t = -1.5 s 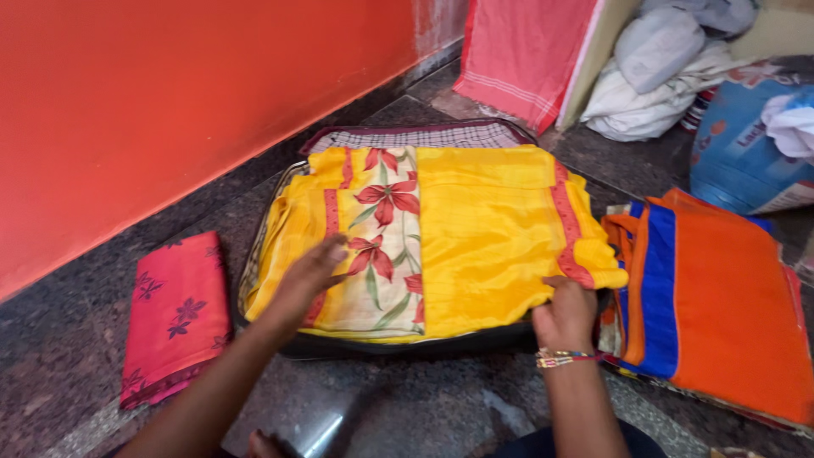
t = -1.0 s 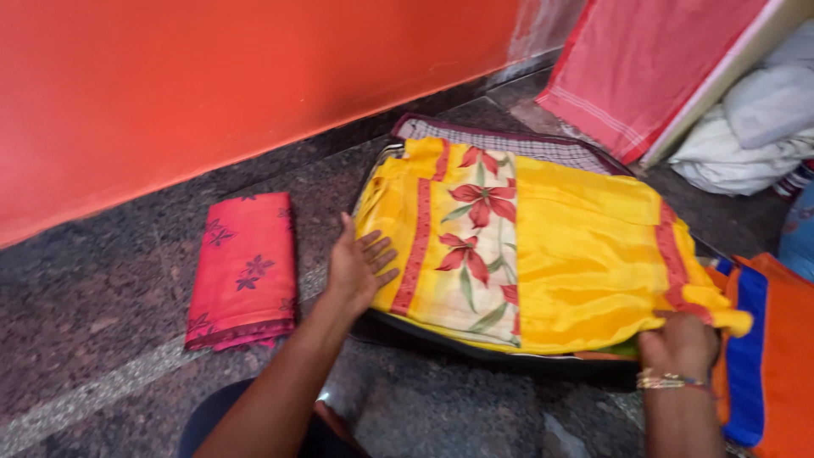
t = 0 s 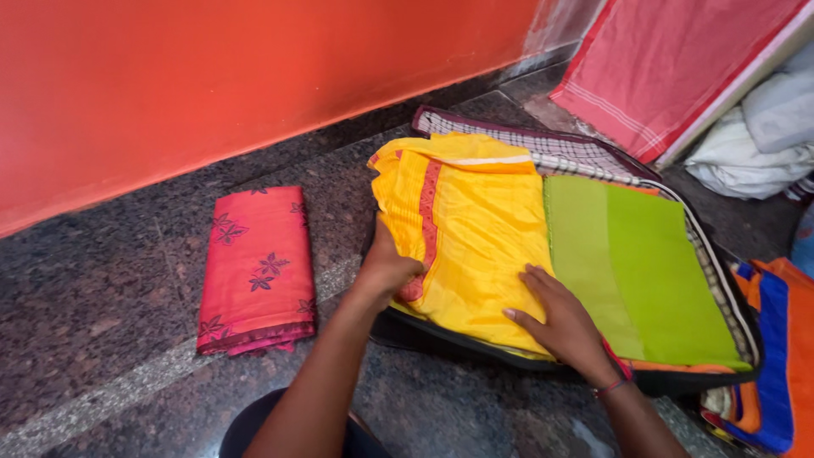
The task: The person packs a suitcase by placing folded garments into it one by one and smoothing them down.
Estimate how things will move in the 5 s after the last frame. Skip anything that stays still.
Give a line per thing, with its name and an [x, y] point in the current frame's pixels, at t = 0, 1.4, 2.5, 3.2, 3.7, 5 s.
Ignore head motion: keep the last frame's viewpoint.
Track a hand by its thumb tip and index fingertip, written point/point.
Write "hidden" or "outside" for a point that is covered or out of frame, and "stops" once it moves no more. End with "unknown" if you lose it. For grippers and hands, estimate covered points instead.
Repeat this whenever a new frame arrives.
yellow floral sari: [471, 235] [466, 235] [480, 234] [464, 212] [434, 214] [629, 312]
left hand: [428, 261]/[387, 202] [405, 279]/[392, 225] [450, 266]/[429, 234] [459, 209]/[463, 223] [427, 223]/[438, 221] [589, 327]/[610, 252]
right hand: [505, 313]/[519, 273] [419, 175]/[415, 160] [538, 283]/[549, 294] [502, 231]/[518, 210] [409, 318]/[413, 314] [563, 169]/[544, 172]

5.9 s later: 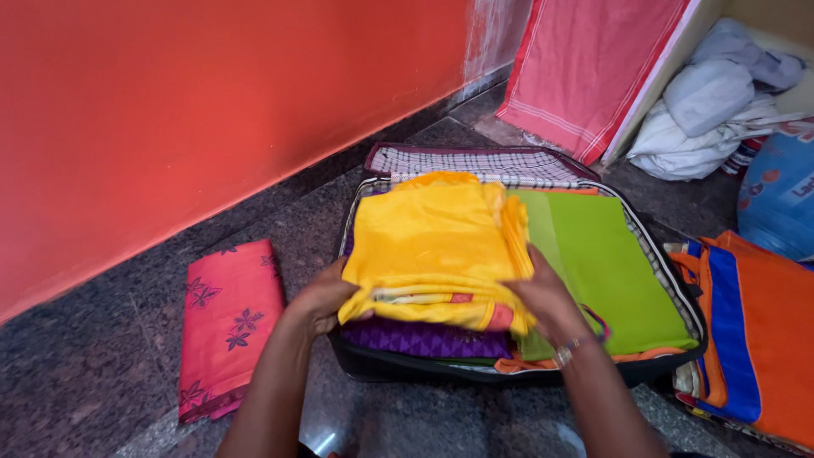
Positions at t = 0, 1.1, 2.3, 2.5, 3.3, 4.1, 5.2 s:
yellow floral sari: [439, 252] [426, 274] [427, 278] [427, 283] [427, 280] [424, 267] [424, 267]
left hand: [377, 289]/[380, 268] [402, 349]/[394, 271] [407, 358]/[397, 267] [408, 359]/[399, 267] [405, 356]/[399, 262] [470, 230]/[437, 196] [502, 248]/[483, 216]
right hand: [495, 284]/[504, 250] [456, 209]/[481, 186] [417, 191]/[441, 174] [382, 216]/[407, 197] [412, 244]/[444, 204] [446, 344]/[453, 288] [453, 355]/[483, 292]

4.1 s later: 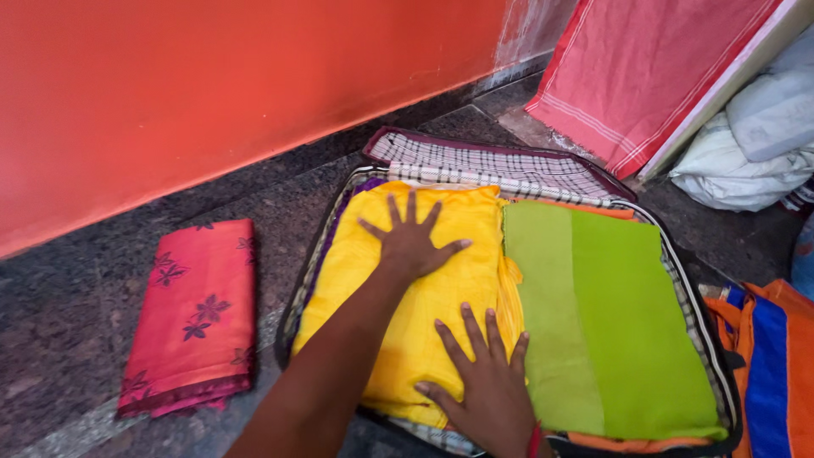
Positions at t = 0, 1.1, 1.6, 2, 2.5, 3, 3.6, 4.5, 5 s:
left hand: [469, 246]/[436, 199] [504, 270]/[488, 228] [496, 278]/[479, 220] [376, 326]/[346, 272] [385, 338]/[346, 266] [397, 358]/[355, 277] [397, 371]/[365, 274] [408, 375]/[391, 281] [411, 378]/[394, 281]
right hand: [419, 385]/[437, 317] [425, 403]/[472, 328] [426, 394]/[476, 330] [433, 395]/[477, 332] [426, 379]/[447, 326] [356, 249]/[367, 221] [432, 219]/[451, 185] [384, 235]/[405, 196] [347, 225]/[373, 183]

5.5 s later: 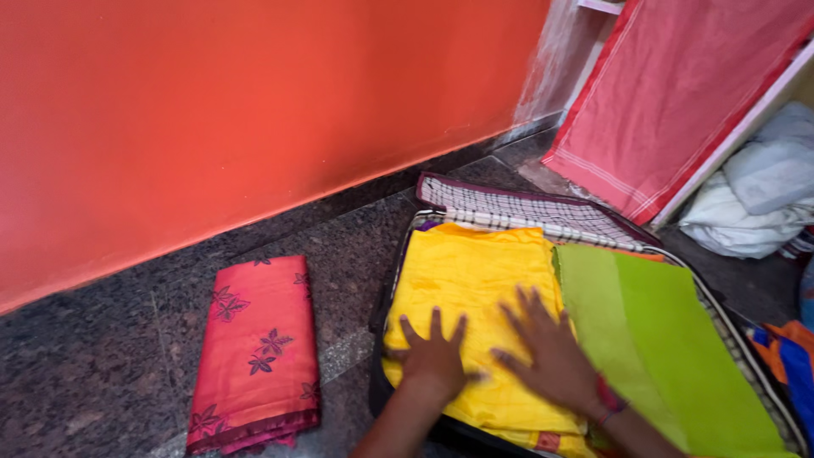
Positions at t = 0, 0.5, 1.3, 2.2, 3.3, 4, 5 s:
left hand: [483, 384]/[460, 309] [474, 381]/[437, 306] [574, 295]/[544, 257] [480, 263]/[454, 239] [260, 333]/[224, 330] [529, 387]/[527, 329] outside/[769, 412]
right hand: [497, 355]/[504, 304] [523, 412]/[530, 345] [524, 437]/[541, 371] [521, 439]/[534, 368] [520, 439]/[537, 377] [684, 417]/[689, 395] outside

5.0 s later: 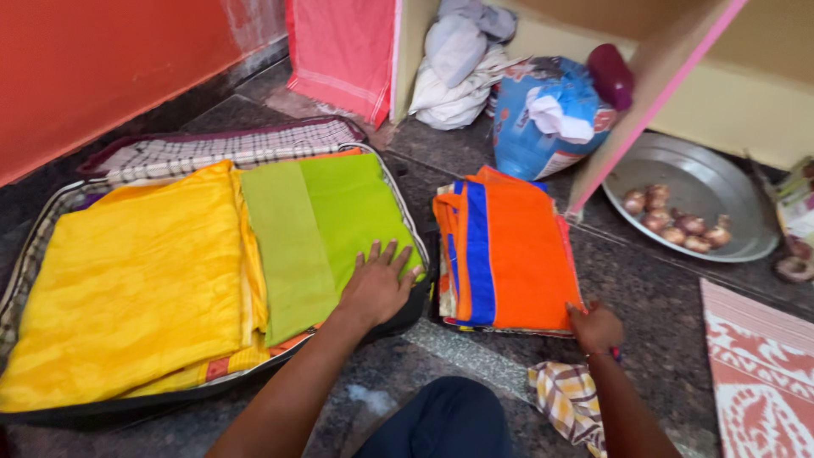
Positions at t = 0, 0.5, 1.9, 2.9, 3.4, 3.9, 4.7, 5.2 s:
orange sari with blue border: [509, 254] [516, 253] [377, 252] [140, 256] [95, 276] [130, 272] [131, 269] [34, 275]
left hand: [418, 271]/[408, 245] [425, 271]/[413, 247] [253, 245]/[288, 222] [78, 334]/[57, 313] [87, 318]/[44, 282] [149, 341]/[101, 284] [130, 333]/[92, 286] outside
right hand: [569, 304]/[590, 305] [573, 295]/[578, 303] [478, 157]/[473, 115] [226, 313]/[248, 271] [181, 330]/[213, 297] [150, 265]/[156, 235] [124, 212]/[153, 189] [33, 394]/[31, 333]

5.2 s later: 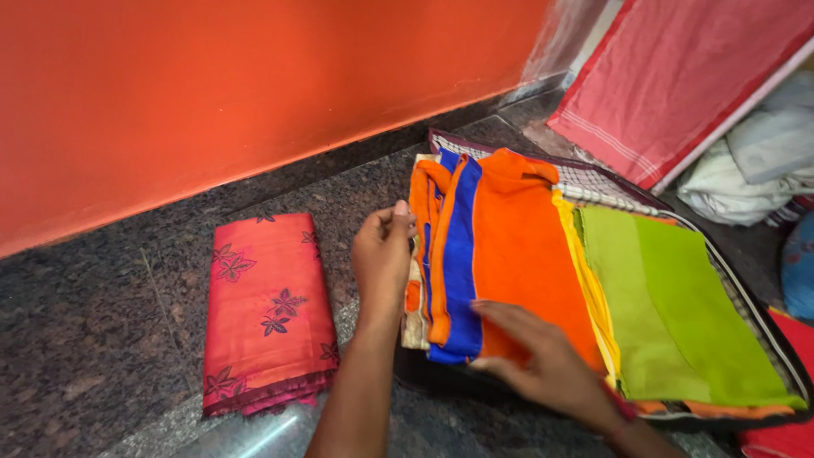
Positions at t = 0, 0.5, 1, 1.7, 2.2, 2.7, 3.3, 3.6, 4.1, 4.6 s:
orange sari with blue border: [499, 261] [505, 262] [564, 282] [560, 284] [561, 288] [573, 285] [623, 294] [616, 286] [606, 292] [593, 284]
left hand: [402, 207]/[408, 215] [413, 229]/[413, 230] [510, 332]/[502, 282] [488, 340]/[479, 293] [588, 319]/[589, 287] [672, 239]/[685, 217] [613, 293]/[639, 275] [547, 338]/[564, 296] [592, 235]/[557, 221] [623, 240]/[608, 225]
right hand: [478, 365]/[476, 308] [447, 347]/[436, 314] [720, 305]/[719, 294] [705, 363]/[736, 341] [712, 370]/[735, 340] [722, 373]/[745, 343] [718, 372]/[734, 339] [707, 377]/[738, 338] [718, 382]/[736, 340] [720, 378]/[736, 337]

